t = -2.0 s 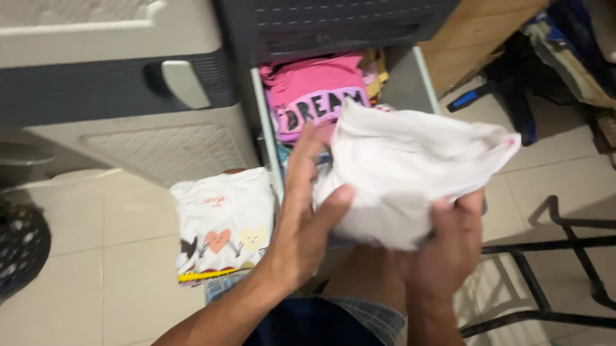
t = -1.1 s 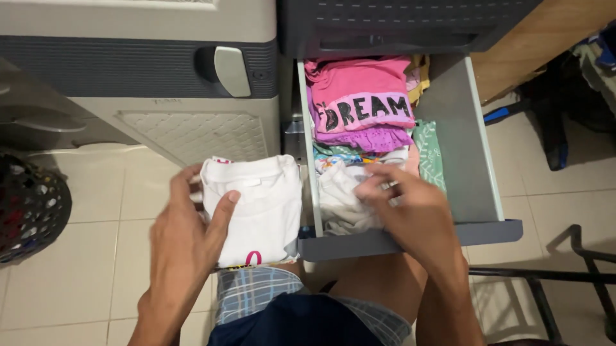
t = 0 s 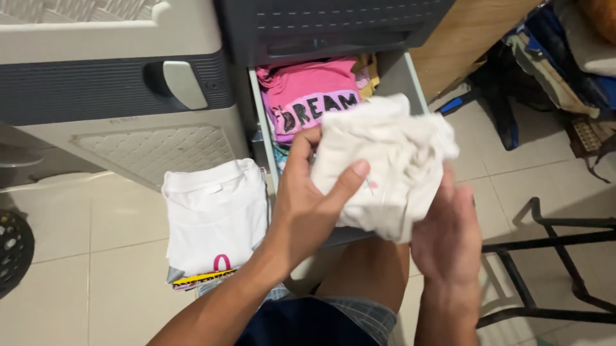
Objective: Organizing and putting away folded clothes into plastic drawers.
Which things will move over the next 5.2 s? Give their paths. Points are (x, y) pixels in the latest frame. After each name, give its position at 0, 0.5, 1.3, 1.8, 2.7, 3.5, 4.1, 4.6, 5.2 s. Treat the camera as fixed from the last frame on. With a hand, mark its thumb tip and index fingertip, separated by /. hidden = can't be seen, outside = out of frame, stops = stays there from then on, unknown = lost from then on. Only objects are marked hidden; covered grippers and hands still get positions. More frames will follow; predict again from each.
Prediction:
folded cream garment with small flower: (385, 178) (367, 182) (476, 134) (412, 154) (365, 169) (300, 188) (302, 182) stops
crumpled off-white garment: (380, 154) (361, 163) (386, 180) (328, 209) (87, 237) (179, 236) (450, 243) (432, 242) (387, 246)
left hand: (368, 173)/(347, 137) (319, 161)/(372, 150) (330, 177)/(339, 145) (339, 218)/(336, 175) outside (191, 259)/(181, 187) (449, 268)/(439, 219) (376, 244)/(360, 234) (346, 238)/(347, 237)
right hand: (452, 171)/(410, 146) (361, 210)/(459, 157) (516, 171)/(474, 139) (466, 178)/(414, 150) (383, 156)/(401, 170) (302, 183)/(298, 174) (468, 241)/(464, 203) (480, 235)/(482, 221) (433, 261)/(422, 263)

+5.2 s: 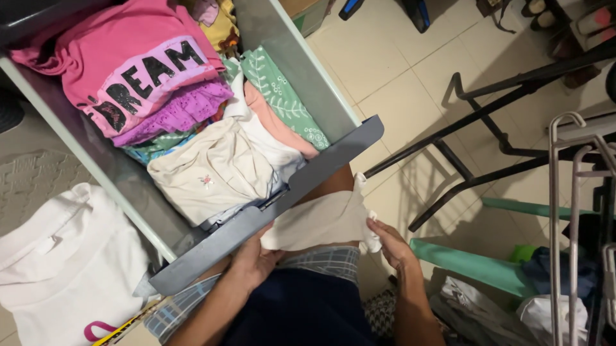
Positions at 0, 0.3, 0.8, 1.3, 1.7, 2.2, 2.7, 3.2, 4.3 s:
crumpled off-white garment: (320, 219) (332, 212) (316, 221) (315, 224) (316, 226) (313, 225) (317, 224) (317, 223) (322, 226)
left hand: (270, 226)/(274, 222) (248, 226)/(254, 220) (236, 234)/(244, 229) (240, 232)/(251, 235) (246, 232)/(252, 231) (245, 231)/(251, 231) (241, 233)/(244, 232) (257, 227)/(256, 223) (307, 226)/(297, 214)
right hand: (373, 220)/(367, 221) (398, 203)/(390, 191) (378, 223)/(378, 212) (356, 177)/(359, 155) (394, 202)/(382, 197) (380, 197)/(374, 197) (395, 201)/(388, 201) (371, 210)/(370, 215) (336, 215)/(349, 218)

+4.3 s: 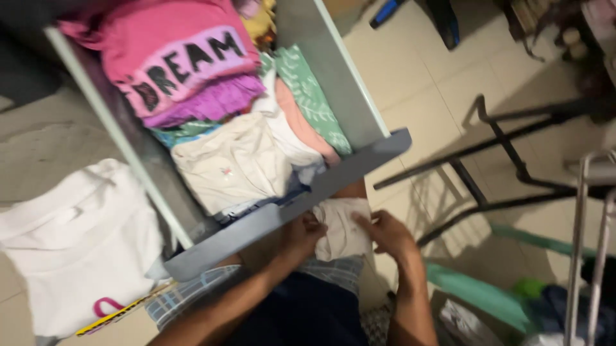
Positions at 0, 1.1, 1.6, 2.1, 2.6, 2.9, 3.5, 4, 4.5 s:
white T-shirt with pink print: (85, 245) (85, 245) (96, 207) outside (208, 177) (197, 176) (160, 201) outside hidden
crumpled off-white garment: (342, 228) (119, 220) (88, 211) (88, 211) hidden hidden hidden hidden hidden
white T-shirt with heart print: hidden hidden hidden outside outside outside outside outside (118, 195)
left hand: (326, 226)/(316, 214) outside outside outside outside outside (12, 345)/(14, 264) outside outside
right hand: (358, 218)/(369, 222) (125, 211)/(157, 142) (125, 166)/(179, 116) outside (166, 183)/(184, 150) (153, 198)/(174, 153) (160, 221)/(107, 183) outside (141, 180)/(162, 150)

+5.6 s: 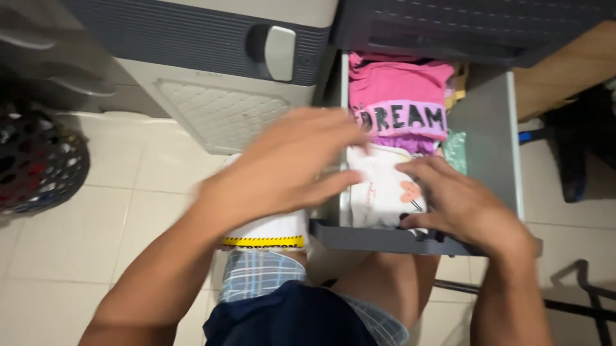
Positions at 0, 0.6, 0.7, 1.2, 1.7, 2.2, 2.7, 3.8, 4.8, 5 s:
white T-shirt with yellow stripe: (267, 219) (247, 151) (277, 136) (372, 174) (370, 192) (375, 196) (390, 190) (390, 190) hidden hidden
lavender T-shirt with red Saja lettering: hidden (268, 211) (268, 211) (268, 211) (268, 211) (268, 211) (268, 211) (255, 190) (386, 196) (373, 203)
left hand: (346, 193)/(349, 157) (242, 185)/(241, 166) (259, 202)/(271, 154) (336, 213)/(347, 191) (347, 202)/(371, 165) (338, 204)/(354, 173) (293, 264)/(295, 198) (261, 218)/(263, 187) (375, 218)/(393, 179) (350, 216)/(367, 180)
right hand: (401, 221)/(397, 163) (408, 189)/(408, 172) (380, 235)/(391, 158) (397, 188)/(398, 171) (386, 212)/(380, 168) (441, 163)/(438, 148) (435, 170)/(435, 165) (487, 168)/(472, 166) (403, 204)/(421, 146) (392, 221)/(385, 168)

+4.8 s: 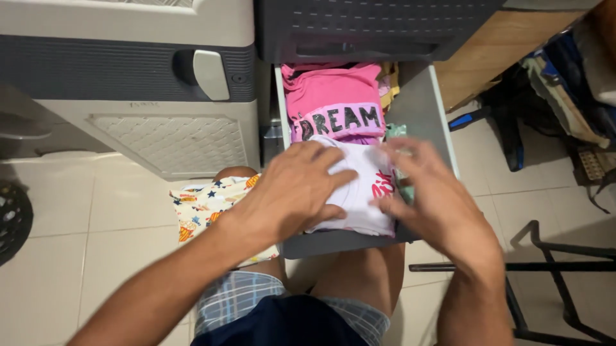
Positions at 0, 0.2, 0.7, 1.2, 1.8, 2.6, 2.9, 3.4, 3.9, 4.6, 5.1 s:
lavender T-shirt with red Saja lettering: (351, 187) (342, 196) (339, 191) (340, 193) (404, 221) stops
cream burger-print garment: (214, 210) (214, 210) (214, 210) (232, 213) (159, 198) (337, 213) (414, 195) (518, 183) (516, 178) (455, 193) (447, 198)
left hand: (344, 211)/(357, 171) (323, 212)/(335, 175) (317, 219)/(327, 172) (249, 251)/(252, 205) (138, 207)/(153, 209) (281, 227)/(274, 158) (373, 196)/(357, 154) (489, 157)/(528, 119) (479, 162)/(494, 86) (421, 160)/(416, 157) (439, 162)/(449, 142)
right hand: (371, 194)/(381, 136) (364, 212)/(351, 162) (359, 199)/(355, 152) (340, 165)/(341, 146) (336, 145)/(335, 149) (365, 254)/(374, 208) (451, 207)/(450, 168) (504, 205)/(531, 187) (529, 189)/(541, 172) (475, 197)/(495, 174) (430, 205)/(431, 180)

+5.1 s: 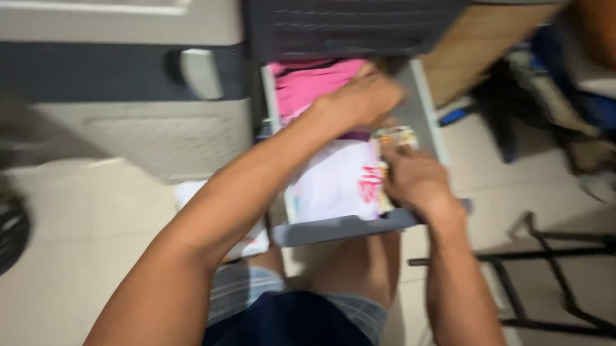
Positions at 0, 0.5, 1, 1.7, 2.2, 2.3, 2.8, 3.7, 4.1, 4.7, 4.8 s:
cream burger-print garment: (395, 159) (387, 142) (364, 172) (364, 172) (364, 172) (364, 172) (364, 172) hidden hidden hidden hidden
white Kids Camp T-shirt: (226, 223) (214, 206) (206, 193) (310, 152) (304, 89) (309, 91) (308, 69) (402, 142) (400, 110) (391, 158) (396, 159)
left hand: (392, 124)/(401, 102) (226, 259)/(230, 207) (191, 222)/(201, 194) (276, 139)/(223, 63) (297, 70)/(294, 44) (312, 110)/(304, 78) (295, 104)/(307, 92) (298, 112)/(298, 107) (323, 109)/(323, 101) (310, 193)/(324, 165) (310, 195)/(324, 166)
right hand: (385, 171)/(386, 146) (390, 160)/(387, 132) (395, 117)/(391, 108) (343, 145)/(348, 100) (331, 69)/(358, 39) (339, 73)/(362, 55) (371, 52)/(346, 91) (445, 143)/(428, 95) (441, 106)/(416, 81) (412, 164)/(436, 131) (408, 174)/(432, 126)

